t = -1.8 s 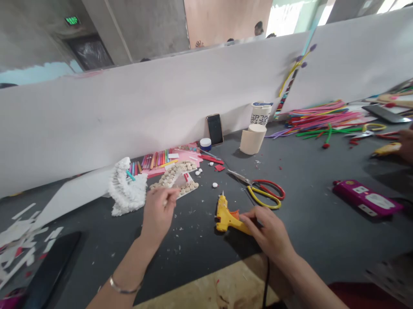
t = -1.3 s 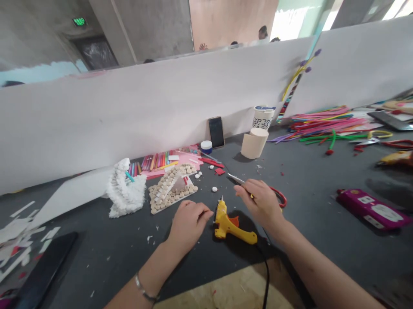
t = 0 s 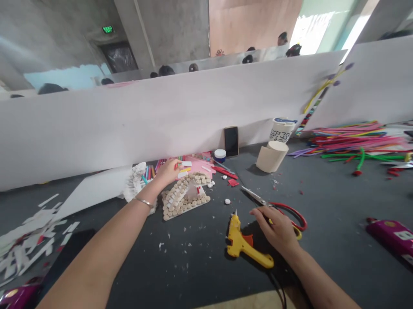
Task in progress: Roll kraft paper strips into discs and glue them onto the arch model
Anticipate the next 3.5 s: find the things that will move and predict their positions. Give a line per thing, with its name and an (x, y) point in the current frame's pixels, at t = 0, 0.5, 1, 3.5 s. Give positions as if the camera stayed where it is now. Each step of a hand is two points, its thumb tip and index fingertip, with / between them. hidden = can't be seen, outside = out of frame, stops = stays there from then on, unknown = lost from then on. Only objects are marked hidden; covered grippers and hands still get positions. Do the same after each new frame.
kraft paper roll: (272, 156) (268, 157) (249, 191) hidden
left hand: (182, 166)/(183, 165) (167, 210)/(172, 212) (200, 233)/(218, 231) (58, 247)/(56, 245)
right hand: (254, 211)/(253, 219) (265, 151)/(273, 142) (249, 199)/(257, 175) unknown

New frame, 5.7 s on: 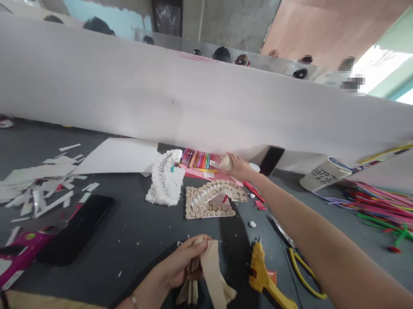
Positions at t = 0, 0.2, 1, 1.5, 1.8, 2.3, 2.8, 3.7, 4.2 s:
kraft paper roll: (226, 164) (229, 164) (237, 170) stops
wrinkled kraft paper piece: (189, 285) (190, 278) (176, 236) (174, 224) stops
folded kraft paper strip: (214, 275) (225, 260) (239, 268) (231, 281) (227, 287) (225, 289) (225, 291) (224, 284) (223, 282)
left hand: (208, 240)/(210, 246) (207, 240)/(208, 241) (197, 230)/(197, 225) outside/(243, 298) (212, 297)/(215, 308) (203, 292)/(209, 301) (191, 291)/(210, 298) (208, 281)/(194, 289) (205, 278)/(195, 287)
right hand: (221, 170)/(228, 153) (227, 167)/(232, 153) (254, 289)/(253, 295) (235, 308)/(230, 304) outside outside outside (240, 295)/outside (239, 288)/outside

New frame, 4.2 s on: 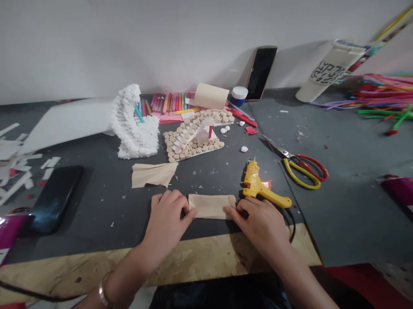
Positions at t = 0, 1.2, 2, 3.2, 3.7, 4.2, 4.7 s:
folded kraft paper strip: (212, 206) (208, 181) (199, 196) (191, 191) (194, 195) (193, 195) (207, 189)
left hand: (193, 208)/(184, 217) (207, 181)/(204, 182) (205, 179)/(199, 180) (197, 175)/(194, 177) (199, 180)/(198, 184) (200, 178)/(199, 180) (214, 190)/(212, 187)
right hand: (228, 206)/(241, 219) (207, 172)/(203, 169) (204, 189)/(215, 202) (206, 189)/(212, 201) unknown

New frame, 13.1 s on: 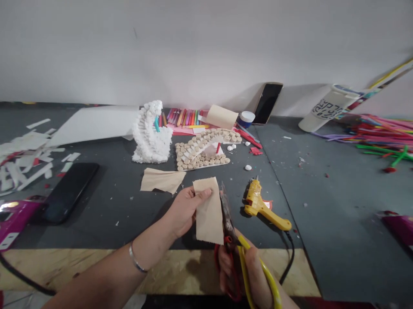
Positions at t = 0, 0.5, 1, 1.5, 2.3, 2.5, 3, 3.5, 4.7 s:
red and yellow scissors: (234, 240) (251, 226) (269, 212) (284, 167) (294, 176) stops
folded kraft paper strip: (208, 210) (211, 216) (210, 212) (211, 193) (204, 188) (204, 200) (208, 194) (205, 189) (210, 230)
flat kraft paper rectangle: hidden hidden hidden hidden hidden hidden (228, 193) (227, 177) (230, 180)
left hand: (214, 189)/(217, 191) (221, 196)/(221, 199) (215, 191)/(217, 193) (201, 178)/(211, 176) (192, 172)/(207, 171) (192, 172)/(206, 168) (200, 177)/(210, 175) (202, 179)/(200, 176) (189, 234)/(189, 240)

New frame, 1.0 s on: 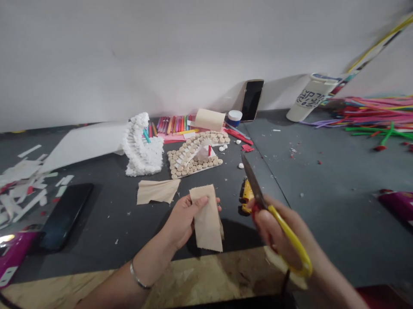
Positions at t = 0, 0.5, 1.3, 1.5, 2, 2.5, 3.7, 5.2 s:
red and yellow scissors: (266, 209) (275, 162) (286, 170) stops
folded kraft paper strip: (206, 218) (207, 199) (199, 195) (200, 206) (203, 200) (199, 196) (210, 236) (211, 238)
flat kraft paper rectangle: hidden hidden hidden hidden (223, 195) (221, 180) (225, 182) (225, 182)
left hand: (208, 197)/(212, 198) (194, 185)/(205, 182) (185, 181)/(200, 176) (185, 180)/(199, 173) (193, 184)/(204, 180) (194, 187)/(193, 183) (190, 244)/(190, 249) (198, 250)/(198, 247)
right hand: (253, 210)/(248, 210) (271, 169)/(264, 164) (213, 198)/(213, 199) (209, 205)/(211, 201) (231, 192)/(233, 194) (234, 178)/(233, 169) (234, 236)/(232, 240) (231, 239)/(226, 239)

